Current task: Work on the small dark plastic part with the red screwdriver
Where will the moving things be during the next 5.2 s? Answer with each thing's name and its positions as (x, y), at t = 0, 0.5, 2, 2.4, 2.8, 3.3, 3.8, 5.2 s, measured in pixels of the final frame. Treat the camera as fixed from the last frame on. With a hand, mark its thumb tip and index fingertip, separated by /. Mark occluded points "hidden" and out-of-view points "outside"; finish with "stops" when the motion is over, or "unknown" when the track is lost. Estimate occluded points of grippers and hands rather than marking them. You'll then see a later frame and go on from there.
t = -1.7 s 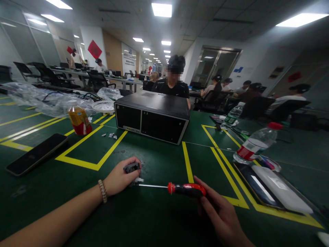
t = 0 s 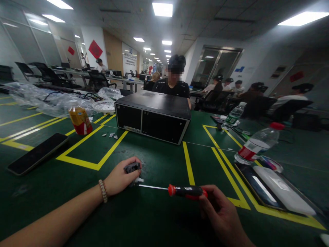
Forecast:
right hand: (198, 192)/(195, 190) (198, 194)/(195, 183) (197, 195)/(195, 191) (196, 196)/(194, 191) (197, 197)/(197, 185) (198, 193)/(195, 187) (198, 193)/(195, 189) (199, 193)/(196, 192)

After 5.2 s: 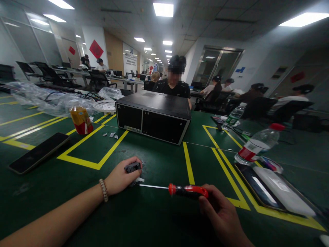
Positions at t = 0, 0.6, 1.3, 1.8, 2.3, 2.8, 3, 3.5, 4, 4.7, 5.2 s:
right hand: (199, 194)/(196, 193) (199, 194)/(195, 176) (199, 193)/(195, 183) (197, 193)/(196, 192) (198, 194)/(195, 194) (197, 194)/(196, 187) (197, 196)/(197, 184) (198, 194)/(194, 189) (197, 197)/(194, 182) stops

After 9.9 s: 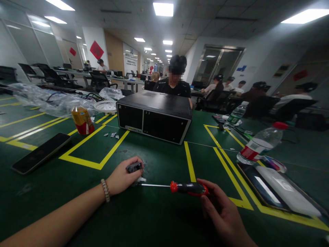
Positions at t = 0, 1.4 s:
right hand: (200, 194)/(197, 182) (199, 196)/(195, 190)

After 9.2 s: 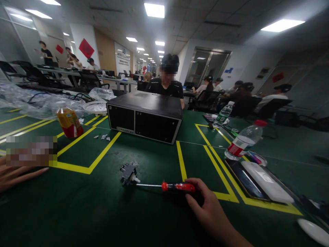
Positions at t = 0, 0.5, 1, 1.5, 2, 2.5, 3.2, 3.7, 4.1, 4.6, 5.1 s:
red and black screwdriver: (173, 187) (173, 187) (173, 187) (173, 186) (178, 183) (177, 183) (181, 190) (175, 191) stops
right hand: (187, 193)/(185, 182) (187, 192)/(185, 182) (188, 192)/(184, 181) (189, 193)/(185, 180) (191, 189)/(188, 181) (190, 190)/(187, 181) (197, 192)/(192, 182) (191, 197)/(187, 183) (189, 200)/(186, 185) stops

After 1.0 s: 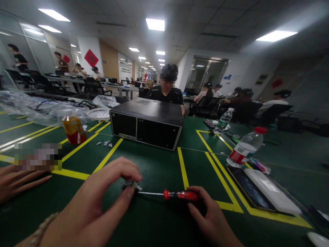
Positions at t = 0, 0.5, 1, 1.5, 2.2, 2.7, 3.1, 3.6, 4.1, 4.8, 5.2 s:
red and black screwdriver: (174, 196) (174, 195) (179, 191) (179, 191) (182, 199) (177, 200) stops
left hand: (123, 191)/(133, 180) (133, 180)/(137, 177) (131, 179)/(135, 175) (130, 181)/(137, 183) (129, 184)/(133, 186) (130, 184)/(132, 186) (130, 184)/(133, 186) (130, 184)/(133, 186) (130, 182)/(134, 185) (131, 178)/(133, 184) (131, 179)/(133, 184)
right hand: (189, 201)/(186, 190) (190, 202)/(186, 188) (193, 198)/(190, 189) (191, 199)/(188, 189) (198, 201)/(193, 190) (192, 206)/(188, 192) (191, 209)/(187, 194) (191, 209)/(187, 194) (191, 211)/(186, 193) (191, 209)/(186, 191) (192, 208)/(187, 190)

